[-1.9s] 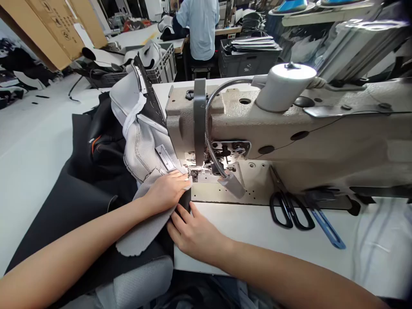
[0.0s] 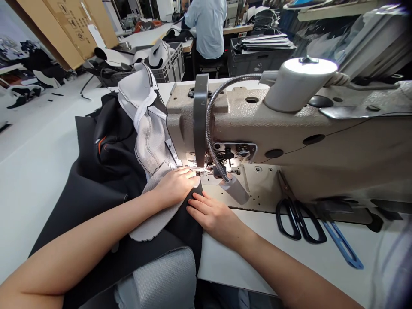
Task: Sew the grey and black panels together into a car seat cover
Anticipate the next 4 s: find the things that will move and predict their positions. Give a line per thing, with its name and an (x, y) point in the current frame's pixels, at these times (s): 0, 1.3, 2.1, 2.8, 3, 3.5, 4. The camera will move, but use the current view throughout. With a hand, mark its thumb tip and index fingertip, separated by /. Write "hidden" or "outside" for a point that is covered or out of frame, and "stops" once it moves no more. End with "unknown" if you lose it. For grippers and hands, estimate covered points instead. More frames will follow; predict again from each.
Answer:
grey and black fabric seat cover: (129, 176) (127, 176) (129, 165) (131, 150) (130, 153) (129, 180) (99, 186)
left hand: (193, 182)/(194, 185) (191, 184)/(195, 182) (188, 184)/(194, 183) (187, 183)/(196, 180) (188, 183)/(196, 181) (189, 184)/(192, 184) (160, 180)/(161, 185)
right hand: (197, 210)/(189, 209) (195, 212)/(187, 210) (195, 224)/(188, 220) outside outside (255, 238)/(230, 228) (177, 232)/(164, 229)

